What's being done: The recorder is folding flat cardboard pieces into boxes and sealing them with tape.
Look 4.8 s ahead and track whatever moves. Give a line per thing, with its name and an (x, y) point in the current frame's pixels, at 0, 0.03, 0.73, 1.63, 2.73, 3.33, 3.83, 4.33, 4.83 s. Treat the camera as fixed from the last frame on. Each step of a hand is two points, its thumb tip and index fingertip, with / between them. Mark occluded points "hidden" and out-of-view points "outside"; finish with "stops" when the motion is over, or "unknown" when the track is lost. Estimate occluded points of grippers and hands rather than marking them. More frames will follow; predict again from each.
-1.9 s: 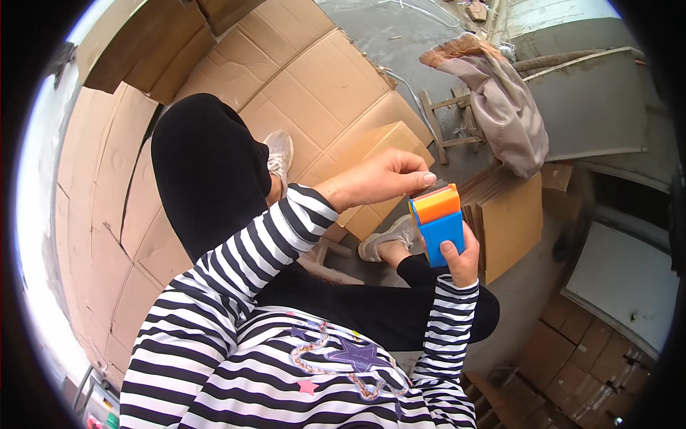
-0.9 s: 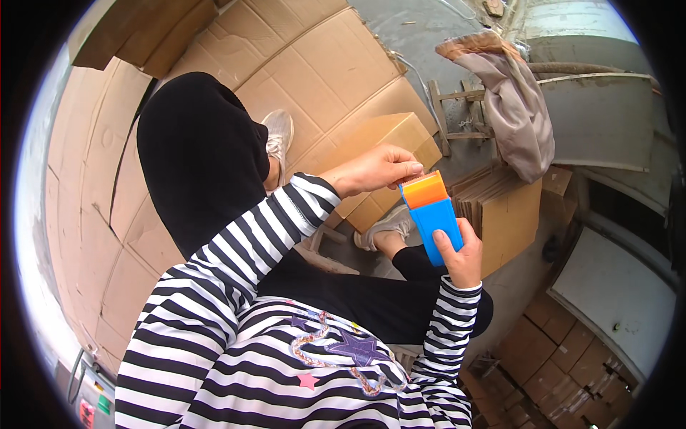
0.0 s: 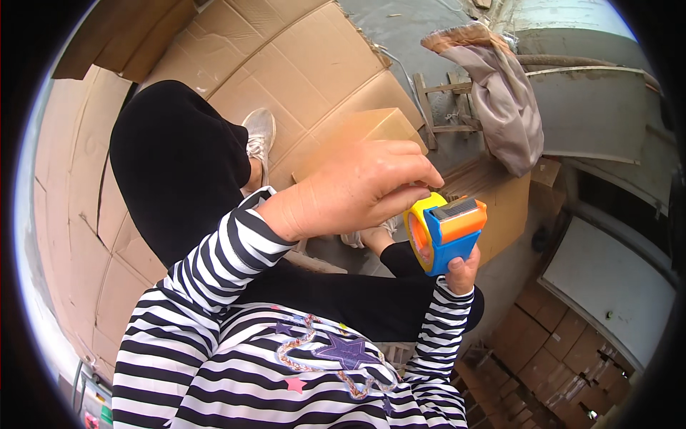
blue and orange tape dispenser: (446, 233) (448, 234) (455, 241) (438, 230) (403, 211) (391, 217) (379, 212) stops
left hand: (424, 193)/(442, 178) (425, 205)/(442, 191) (421, 235)/(448, 219) (384, 192)/(399, 178) (376, 171)/(369, 177) (324, 140)/(315, 146) (329, 155)/(321, 162) (323, 168)/(314, 171) (339, 181)/(332, 165)
right hand: (454, 259)/(450, 226) (456, 262)/(450, 226) (461, 269)/(451, 230) (446, 249)/(443, 232) (412, 227)/(413, 223) (397, 223)/(408, 234) (381, 213)/(398, 223) (379, 209)/(396, 221) (377, 206)/(393, 217)

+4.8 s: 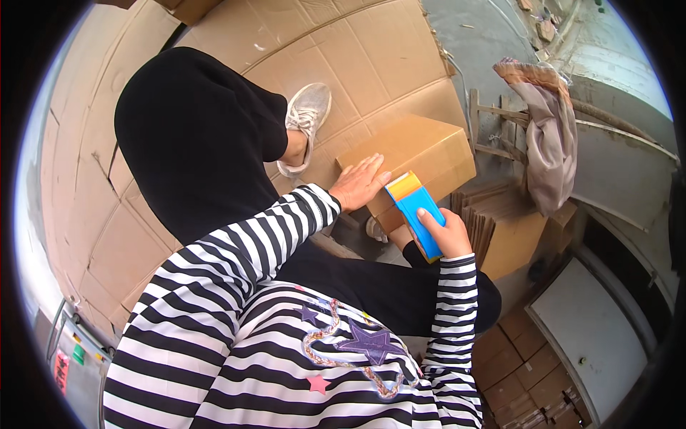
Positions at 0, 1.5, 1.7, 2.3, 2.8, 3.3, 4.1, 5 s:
blue and orange tape dispenser: (416, 213) (419, 231) (415, 228) (410, 233) (406, 230) (396, 220) (445, 162) (469, 199)
folded brown cardboard box: (407, 164) (417, 169) (421, 166) (409, 167) (410, 166) (410, 165) (393, 160) (399, 166)
left hand: (387, 177)/(380, 158) (365, 224)/(380, 227) (371, 212)/(392, 206) (363, 217)/(400, 188) unknown
right hand: (421, 211)/(429, 223) (424, 234)/(425, 239) (420, 229)/(422, 234) (416, 241)/(416, 231) (408, 232)/(411, 237) (392, 204)/(401, 212) (434, 162)/(434, 171) (471, 224)/(478, 204)

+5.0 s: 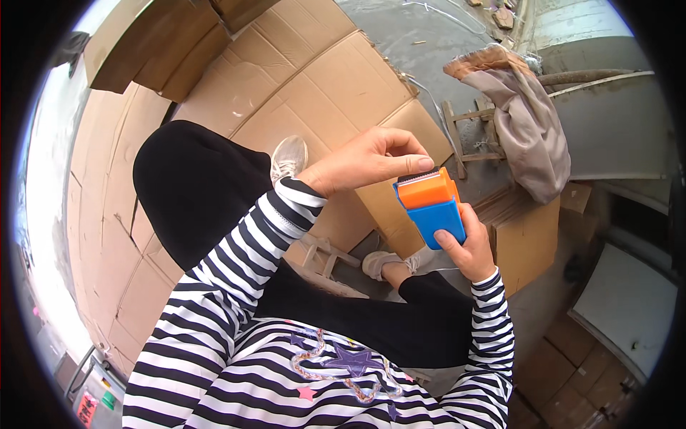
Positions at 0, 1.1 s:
blue and orange tape dispenser: (431, 207) (407, 192)
left hand: (429, 164)/(425, 167) (362, 124)/(358, 132)
right hand: (436, 233)/(445, 211) (410, 189)/(420, 204)

